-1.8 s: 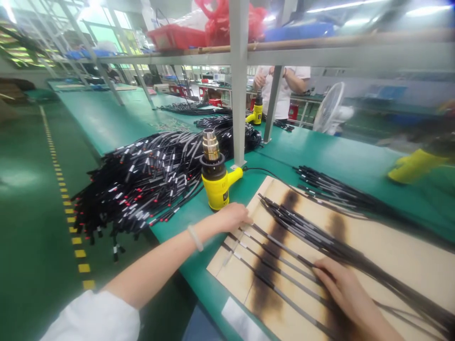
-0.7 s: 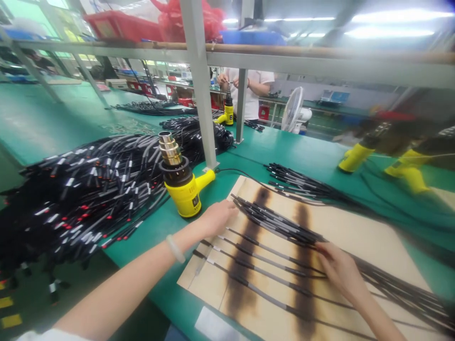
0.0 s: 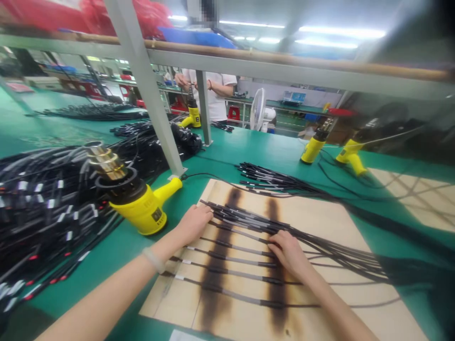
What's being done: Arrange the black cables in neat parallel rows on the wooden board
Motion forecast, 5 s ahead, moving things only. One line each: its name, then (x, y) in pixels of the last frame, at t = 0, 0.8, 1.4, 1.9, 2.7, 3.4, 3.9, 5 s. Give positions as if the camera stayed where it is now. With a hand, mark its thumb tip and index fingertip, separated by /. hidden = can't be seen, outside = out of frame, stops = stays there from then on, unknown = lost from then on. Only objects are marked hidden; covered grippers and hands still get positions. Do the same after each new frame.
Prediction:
black cable: (247, 235) (250, 245) (245, 247) (247, 246) (249, 244) (248, 238) stops
black cable: hidden hidden hidden hidden hidden hidden (251, 213) (257, 200)
left hand: (207, 219)/(210, 223) (206, 233)/(213, 235) (195, 232)/(205, 234) (195, 232)/(205, 233) (195, 229)/(206, 229) (222, 218)/(220, 217) (226, 203)/(223, 207) (226, 212)/(242, 194)
right hand: (273, 244)/(270, 244) (280, 255)/(280, 253) (267, 253)/(267, 254) (266, 251)/(266, 252) (284, 250)/(283, 248) (283, 240)/(282, 240) (280, 230)/(274, 227) (293, 213)/(294, 215)

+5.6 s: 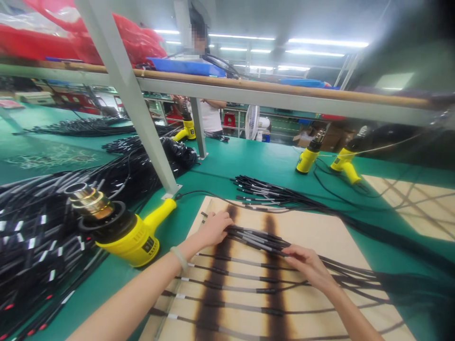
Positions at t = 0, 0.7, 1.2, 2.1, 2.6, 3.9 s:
black cable: (250, 241) (248, 254) stops
left hand: (224, 232)/(232, 227) (215, 250)/(217, 254) (213, 252)/(214, 257) (197, 246)/(202, 250) (191, 246)/(200, 247) unknown
right hand: (286, 257)/(282, 254) (277, 260)/(273, 258) (274, 260)/(271, 258) (274, 263)/(271, 262) (268, 265)/(264, 264) (271, 256)/(268, 262)

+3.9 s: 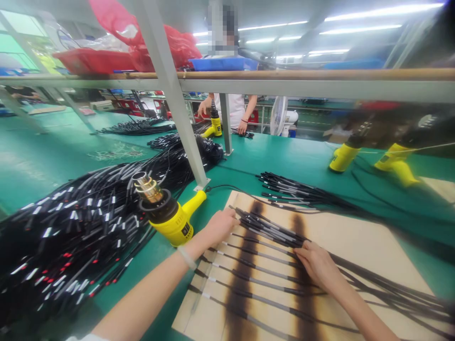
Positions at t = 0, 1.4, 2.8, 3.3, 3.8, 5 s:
black cable: (276, 238) (277, 225) (275, 238) (274, 240) stops
right hand: (299, 252)/(295, 257) (296, 241)/(293, 237) (300, 247)/(297, 246) (296, 247)/(293, 247) (292, 248)/(289, 248) (304, 245)/(302, 246)

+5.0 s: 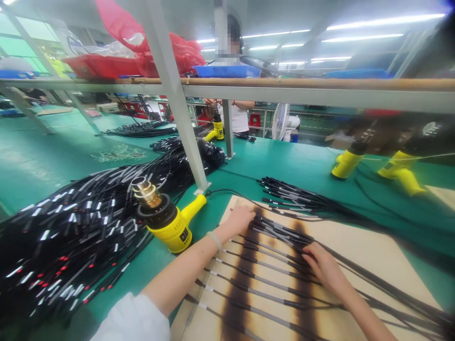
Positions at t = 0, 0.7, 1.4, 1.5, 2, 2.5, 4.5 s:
left hand: (250, 218)/(251, 220) (230, 223)/(237, 225) (228, 222)/(230, 227) (227, 223)/(230, 227) (228, 221)/(232, 223) (238, 219)/(241, 222) unknown
right hand: (306, 254)/(304, 255) (305, 255)/(302, 256) (299, 252)/(296, 253) (300, 253)/(297, 253) (303, 253)/(300, 247) (299, 241)/(297, 237) (297, 240)/(296, 242)

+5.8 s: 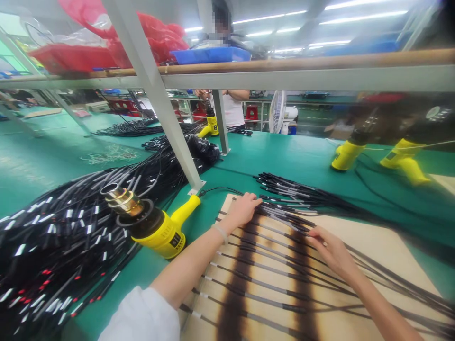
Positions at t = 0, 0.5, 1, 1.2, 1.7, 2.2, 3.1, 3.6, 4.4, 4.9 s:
black cable: (280, 218) (277, 223) (274, 225) stops
left hand: (253, 208)/(260, 205) (241, 214)/(243, 216) (226, 210)/(228, 213) (226, 209)/(228, 212) (224, 208)/(225, 209) (227, 208)/(225, 208) (229, 217)/(239, 213) (228, 216)/(234, 213) (245, 211)/(246, 214) (252, 210)/(252, 212)
right hand: (310, 239)/(309, 238) (309, 239)/(306, 237) (294, 232)/(291, 232) (293, 231)/(289, 231) (291, 229)/(287, 229) (291, 230)/(287, 229) (294, 231)/(291, 231) (298, 233)/(294, 235) (300, 226)/(296, 223) (296, 226)/(291, 225)

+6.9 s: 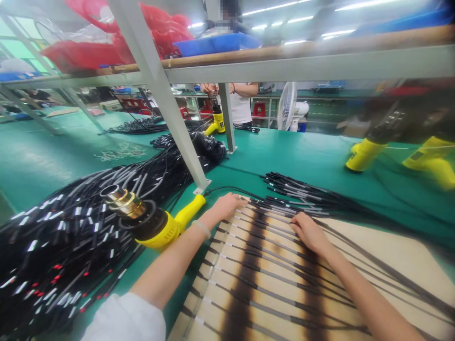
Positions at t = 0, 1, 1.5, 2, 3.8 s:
black cable: (279, 220) (278, 218) (282, 221) (285, 223) (286, 231)
bundle of black cables: (284, 210) (281, 208) (283, 201) (287, 202) (287, 202)
left hand: (234, 206)/(248, 203) (242, 198)/(252, 189) (246, 187)/(248, 187) (226, 198)/(225, 193) unknown
right hand: (293, 224)/(293, 226) (288, 220)/(282, 219) (294, 207)/(288, 208) (304, 220)/(303, 220) (307, 240)/(307, 235)

